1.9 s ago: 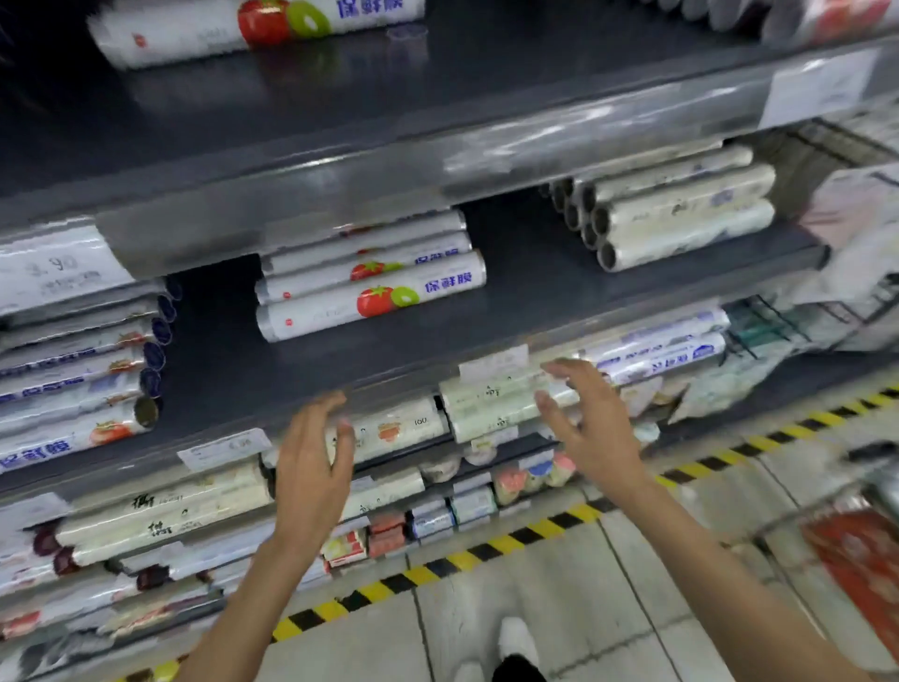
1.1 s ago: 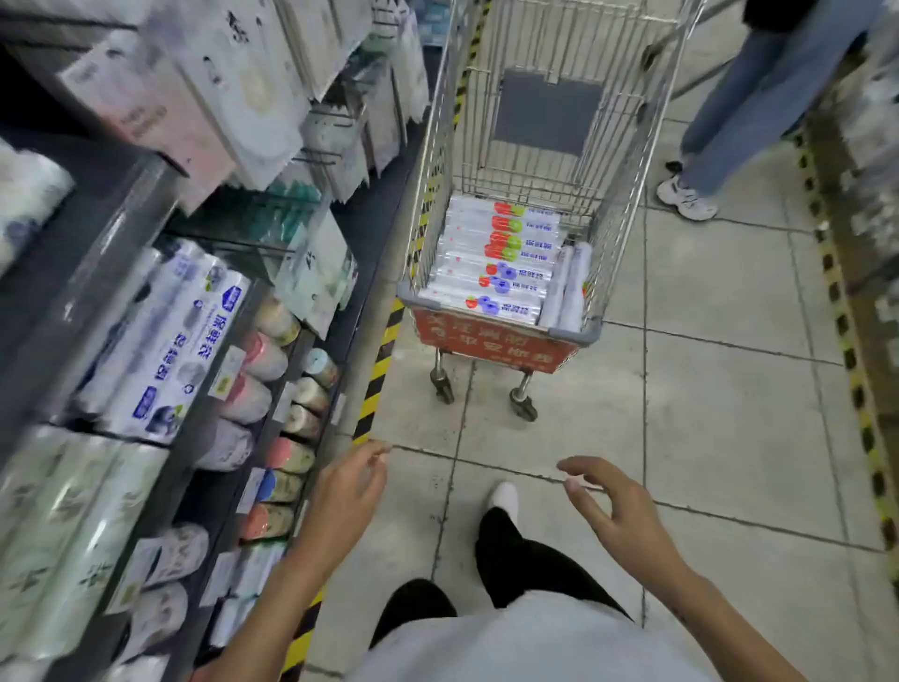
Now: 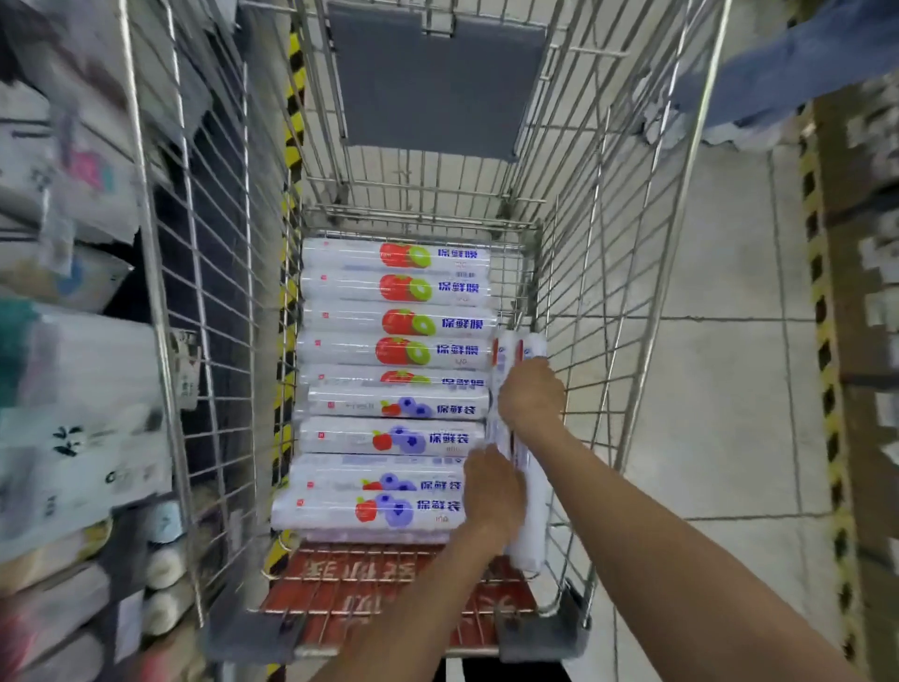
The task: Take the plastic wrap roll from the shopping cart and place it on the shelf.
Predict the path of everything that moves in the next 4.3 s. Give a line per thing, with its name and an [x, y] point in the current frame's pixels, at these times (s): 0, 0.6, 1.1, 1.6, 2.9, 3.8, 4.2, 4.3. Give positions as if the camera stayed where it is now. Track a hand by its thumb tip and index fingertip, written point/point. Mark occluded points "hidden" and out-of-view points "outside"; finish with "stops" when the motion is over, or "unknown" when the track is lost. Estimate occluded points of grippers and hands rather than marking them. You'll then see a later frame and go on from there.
white plastic wrap roll with tomato print: [501, 429] [505, 450] [512, 452] [330, 446] hidden hidden hidden hidden
white plastic wrap roll with tomato print: [531, 450] [532, 462] [556, 449] [511, 431] hidden hidden hidden hidden
left hand: [507, 465]/[493, 452] [512, 487]/[501, 467] [525, 475]/[512, 467] [365, 461]/[360, 455] unknown
right hand: [525, 381]/[545, 364] [508, 385]/[539, 367] [537, 366]/[554, 343] [510, 326]/[490, 330] unknown

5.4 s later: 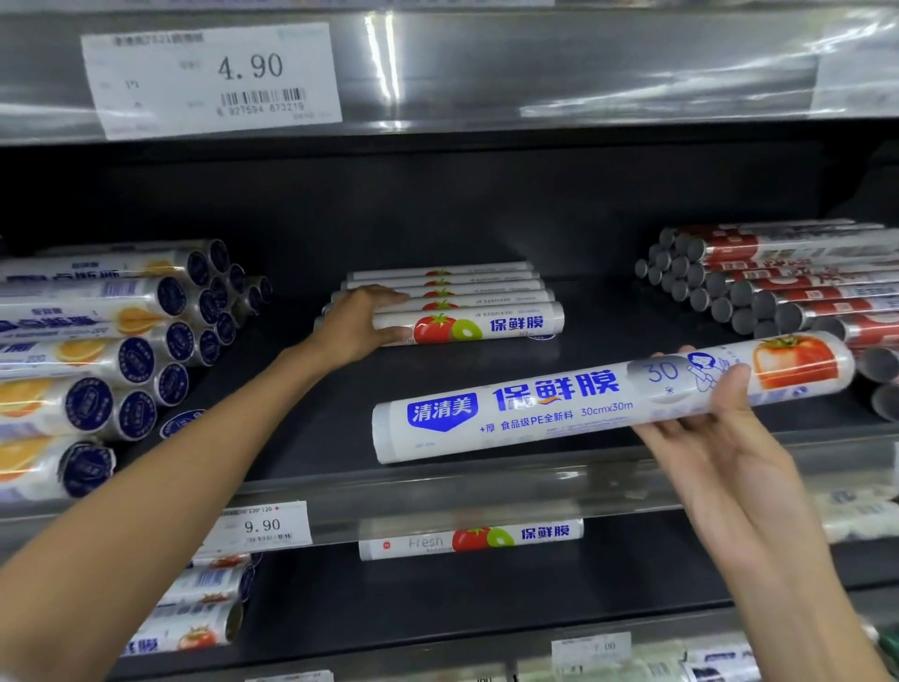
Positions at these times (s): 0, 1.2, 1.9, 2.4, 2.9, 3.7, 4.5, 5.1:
white plastic wrap roll with tomato print: [614, 397] [481, 344] [453, 370] [440, 342] stops
left hand: [407, 333]/[404, 293] [299, 450]/[283, 445] [299, 449]/[285, 443] [299, 451]/[286, 446] [298, 450]/[287, 447] [675, 662]/[688, 661] outside outside
right hand: [738, 356]/[674, 342] [586, 316]/[583, 313] [565, 358]/[555, 339] [540, 352]/[542, 319] [542, 358]/[540, 320] outside unknown

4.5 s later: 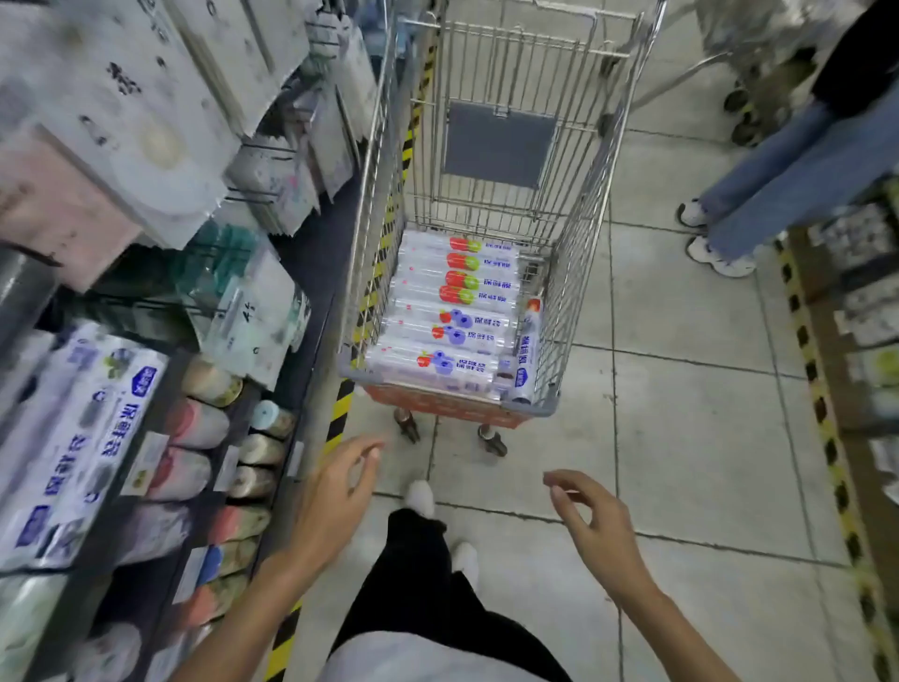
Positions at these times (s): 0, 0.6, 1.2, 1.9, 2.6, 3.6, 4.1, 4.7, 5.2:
white plastic wrap roll with tomato print: [528, 349] [526, 323] [520, 338] [521, 186] [161, 306] hidden hidden hidden hidden
white plastic roll with blueberry print: [452, 319] [452, 319] [449, 323] [428, 168] outside hidden hidden hidden hidden
left hand: [382, 450]/[388, 447] [457, 277]/[457, 283] [432, 320]/[437, 302] [433, 176]/[428, 206] [146, 657]/[6, 555] unknown
right hand: [552, 490]/[541, 482] [524, 348]/[522, 343] [509, 353]/[534, 349] [509, 227]/[499, 216] [221, 301]/[161, 345] unknown

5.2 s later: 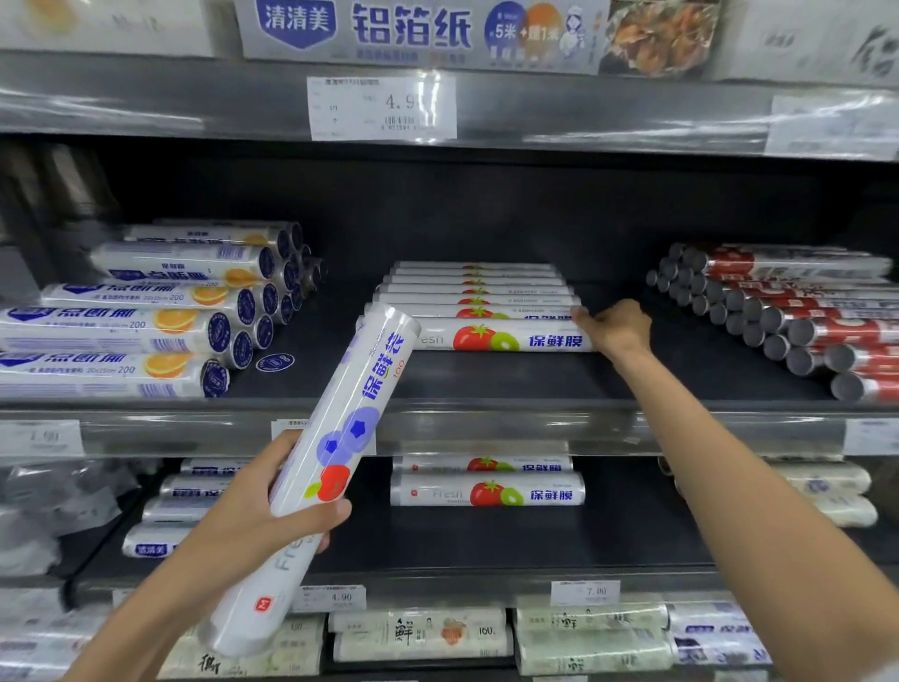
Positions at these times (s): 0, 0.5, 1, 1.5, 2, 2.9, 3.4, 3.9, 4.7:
white plastic roll with blueberry print: [315, 478] [322, 474] [332, 482] [330, 486] [420, 439] [658, 252] [641, 263] [625, 272] [622, 303]
left hand: [354, 523]/[343, 446] [365, 530]/[348, 445] [364, 527]/[357, 451] [374, 546]/[359, 451] [466, 465]/[443, 418] [687, 256]/[651, 244] unknown
right hand: [569, 300]/[587, 327] [569, 322]/[588, 321] [569, 339]/[589, 322] [573, 339]/[591, 319] [633, 339]/[639, 321] [774, 419]/[750, 405] unknown

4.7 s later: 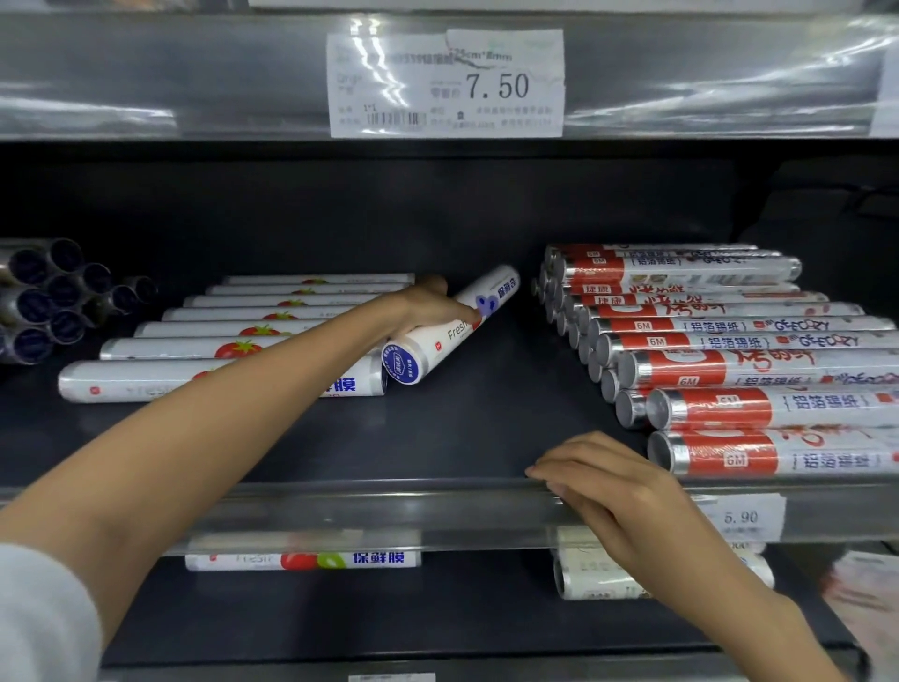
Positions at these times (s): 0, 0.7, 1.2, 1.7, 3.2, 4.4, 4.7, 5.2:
white plastic wrap roll with tomato print: [239, 349] [239, 349] hidden hidden hidden [279, 352] [286, 354] [243, 355]
white plastic wrap roll with tomato print: [239, 349] [239, 349] [239, 349] [239, 349] [239, 349] [281, 352] [288, 354] [244, 355]
white plastic wrap roll with tomato print: [222, 378] [222, 378] [222, 378] [222, 378] [222, 378] [222, 378] [239, 382] [189, 385]
white plastic roll with blueberry print: [451, 325] [490, 250] [481, 262] [461, 286] [461, 283] [434, 284] stops
left hand: [478, 312]/[451, 309] [483, 271]/[483, 257] [469, 279]/[475, 254] [450, 291]/[447, 286] [445, 292]/[441, 271] [146, 273]/[167, 288] [164, 275]/[190, 301] [112, 275]/[132, 290]
right hand: [552, 481]/[526, 471] [551, 481]/[530, 479] [546, 477]/[525, 469] [552, 479]/[527, 470] [542, 473]/[545, 471] [387, 282]/[378, 309] [375, 285]/[365, 309] [332, 277]/[322, 309]

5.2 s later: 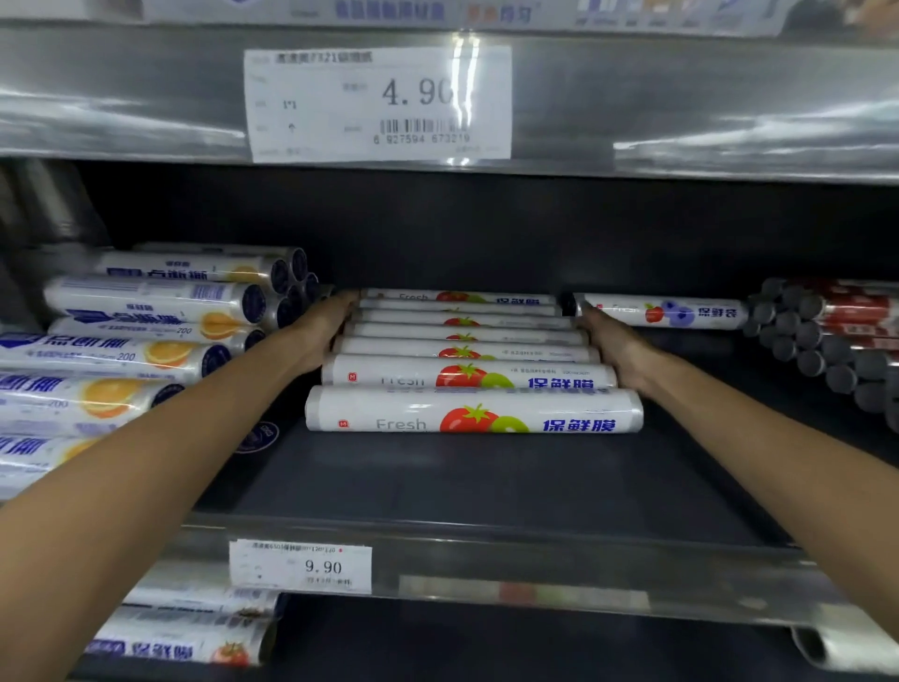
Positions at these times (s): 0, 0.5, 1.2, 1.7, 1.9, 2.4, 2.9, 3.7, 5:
white plastic wrap roll with tomato print: [469, 375] [462, 375] [462, 375] [461, 369] [460, 369] [457, 371] [448, 375] [448, 375] hidden
white plastic wrap roll with tomato print: [469, 375] [462, 375] [462, 375] [461, 369] [460, 369] [457, 371] [448, 375] [448, 375] hidden
white plastic wrap roll with tomato print: [475, 411] [470, 417] [453, 404] [461, 403] [459, 403] [457, 406] [446, 407] [442, 413] hidden
left hand: [362, 289]/[380, 305] [380, 442]/[357, 362] [356, 402]/[343, 357] [364, 422]/[345, 346] [363, 416]/[344, 353] [358, 415]/[347, 356] [350, 411]/[339, 359] [338, 415]/[323, 374] unknown
right hand: [574, 301]/[550, 332] [585, 438]/[569, 386] [571, 436]/[561, 376] [561, 325]/[548, 337] [552, 337]/[540, 339] [577, 368]/[555, 363] [574, 439]/[566, 383] [575, 436]/[587, 384] unknown

